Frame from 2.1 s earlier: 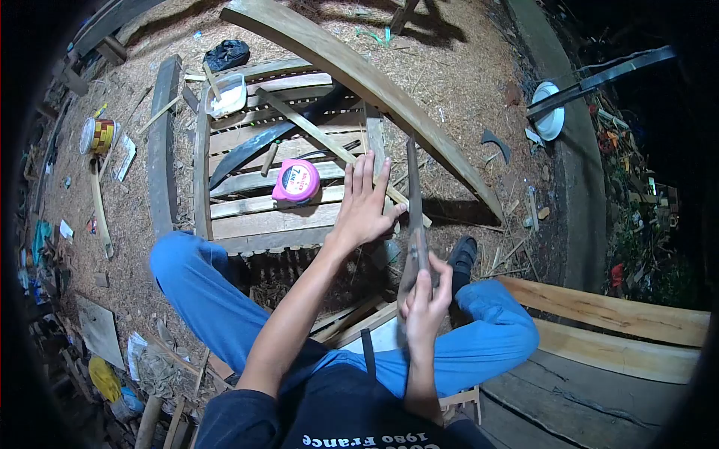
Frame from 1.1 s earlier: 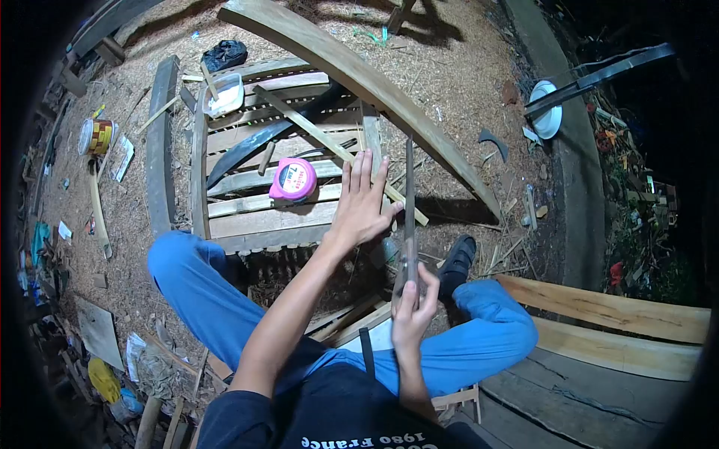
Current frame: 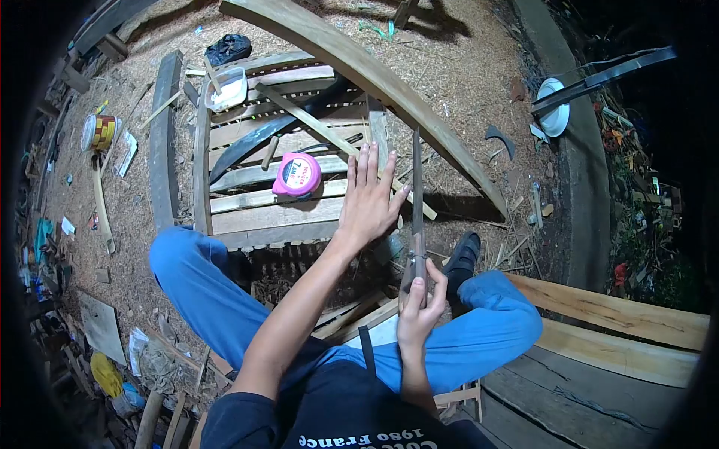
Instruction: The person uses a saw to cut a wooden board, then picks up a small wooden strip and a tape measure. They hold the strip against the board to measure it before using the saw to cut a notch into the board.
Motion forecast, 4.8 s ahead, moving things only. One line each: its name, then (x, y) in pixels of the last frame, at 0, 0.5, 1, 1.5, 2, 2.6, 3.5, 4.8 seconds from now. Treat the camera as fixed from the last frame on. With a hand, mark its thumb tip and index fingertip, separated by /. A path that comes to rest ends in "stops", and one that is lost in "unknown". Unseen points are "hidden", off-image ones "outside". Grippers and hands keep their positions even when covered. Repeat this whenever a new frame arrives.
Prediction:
hand saw with brown handle: (418, 230) (417, 219) (415, 233) (415, 215) (415, 234) (419, 208) (421, 215) (417, 221)
right hand: (417, 275)/(420, 260) (415, 263)/(425, 250) (411, 276)/(419, 260) (412, 262)/(420, 248) (415, 275)/(425, 259) (425, 246)/(427, 235) (426, 257)/(429, 243) (417, 268)/(426, 253)

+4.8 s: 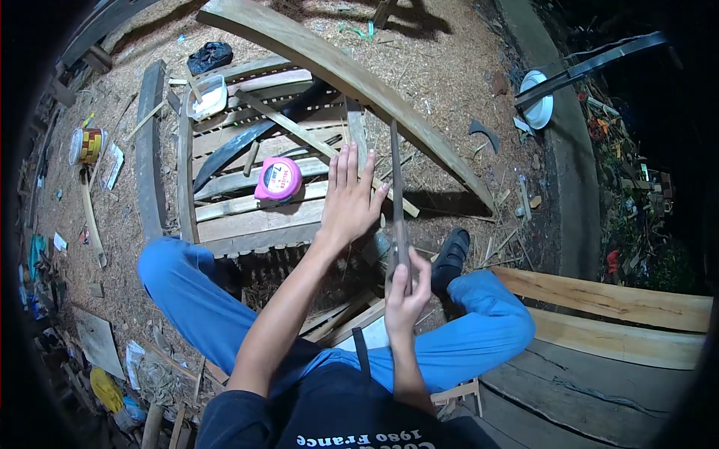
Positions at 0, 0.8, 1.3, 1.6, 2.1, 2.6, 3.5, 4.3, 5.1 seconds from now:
hand saw with brown handle: (399, 219) (396, 222) (395, 221) (396, 224) (399, 224) (394, 218) (400, 217) (400, 236) (399, 217)
right hand: (401, 266)/(410, 250) (394, 273)/(404, 255) (392, 266)/(404, 248) (396, 271)/(405, 254) (400, 272)/(407, 257) (391, 267)/(401, 250) (405, 268)/(411, 252) (403, 282)/(411, 265) (400, 263)/(408, 248)

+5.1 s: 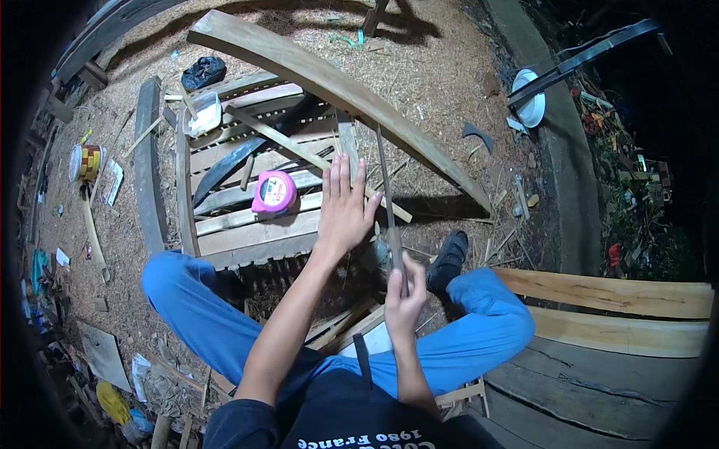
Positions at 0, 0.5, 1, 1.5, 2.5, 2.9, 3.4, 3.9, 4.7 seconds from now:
hand saw with brown handle: (392, 224) (393, 238) (393, 234) (393, 232) (392, 226) (395, 244) (393, 224) (395, 241) (392, 232)
right hand: (394, 269)/(402, 254) (398, 285)/(405, 270) (398, 282)/(405, 267) (398, 276)/(404, 260) (395, 273)/(403, 256) (400, 290)/(407, 273) (396, 269)/(403, 254) (399, 289)/(405, 272) (396, 280)/(403, 265)

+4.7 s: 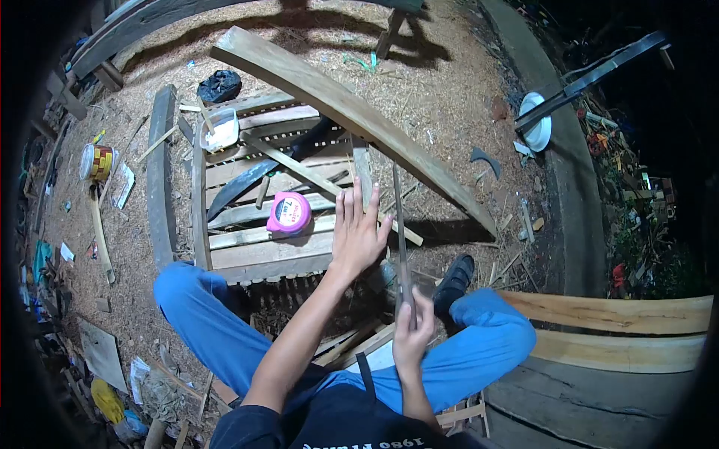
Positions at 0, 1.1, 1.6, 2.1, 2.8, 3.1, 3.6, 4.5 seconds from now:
hand saw with brown handle: (402, 256) (403, 249) (403, 255) (405, 268) (404, 269) (402, 257) (403, 270) (437, 247)
long thin wooden strip: (328, 186) (330, 187) (331, 186) (330, 185) (331, 185) (330, 185) (330, 185) (325, 201)
left hand: (390, 213)/(374, 179) (389, 213)/(374, 180) (389, 212)/(373, 180) (389, 212)/(374, 179) (389, 212)/(374, 179) (388, 213)/(374, 179) (389, 212)/(373, 179) (398, 231)/(392, 209)
right hand: (405, 302)/(412, 287) (407, 292)/(413, 277) (404, 301)/(413, 285) (408, 312)/(418, 296) (409, 312)/(417, 298) (405, 299)/(411, 286) (406, 317)/(415, 301) (433, 295)/(441, 282)

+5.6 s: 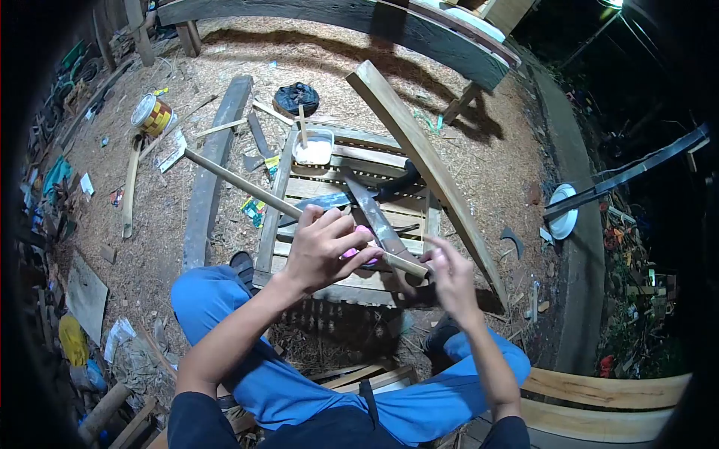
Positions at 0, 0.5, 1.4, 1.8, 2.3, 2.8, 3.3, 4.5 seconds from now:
long thin wooden strip: (294, 212) (323, 210) (311, 230) (324, 228) (342, 224) (318, 231) (303, 240) (316, 234)
left hand: (376, 250)/(365, 239) (386, 255)/(385, 236) (384, 259)/(400, 245) (390, 264)/(412, 253) (406, 262)/(423, 245) (393, 262)/(405, 247) (387, 262)/(399, 244) (393, 242)/(404, 229)
right hand: (432, 250)/(426, 238) (417, 268)/(413, 260) (418, 263)/(423, 246) (422, 266)/(417, 276) (431, 262)/(418, 259) (418, 259)/(414, 250) (415, 249)/(413, 244) (429, 246)/(428, 243)

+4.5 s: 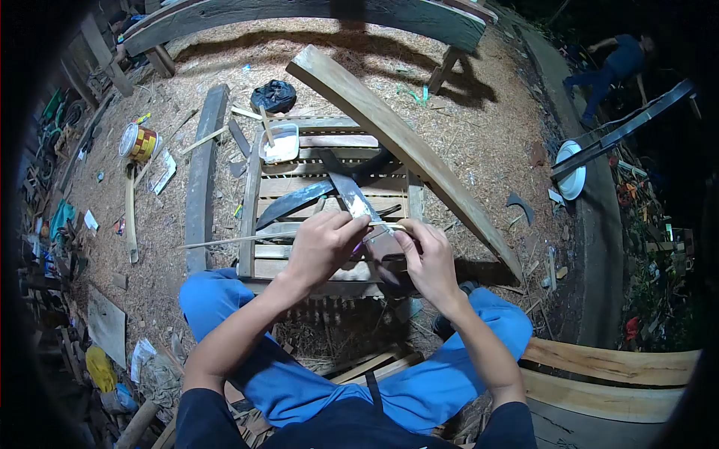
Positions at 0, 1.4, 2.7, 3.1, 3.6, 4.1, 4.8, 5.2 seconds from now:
long thin wooden strip: (275, 236) (329, 219) (304, 216) (302, 210) (301, 207) (303, 209) (303, 200) (303, 200)
small cut wooden piece: (389, 226) (420, 232) (387, 233) (375, 243) (394, 214) (392, 206) (391, 191) (397, 181)
left hand: (360, 231)/(368, 216) (366, 273)/(401, 268) (372, 261)/(374, 242) (358, 231)/(364, 216) (372, 229)/(371, 220) (375, 228)/(372, 217) (375, 207)/(375, 194) (371, 201)/(376, 181)
right hand: (399, 231)/(400, 227) (417, 233)/(414, 241) (392, 236)/(386, 217) (383, 249)/(383, 248) (404, 212)/(401, 204) (398, 209)/(404, 188) (401, 195)/(404, 177) (408, 186)/(412, 172)

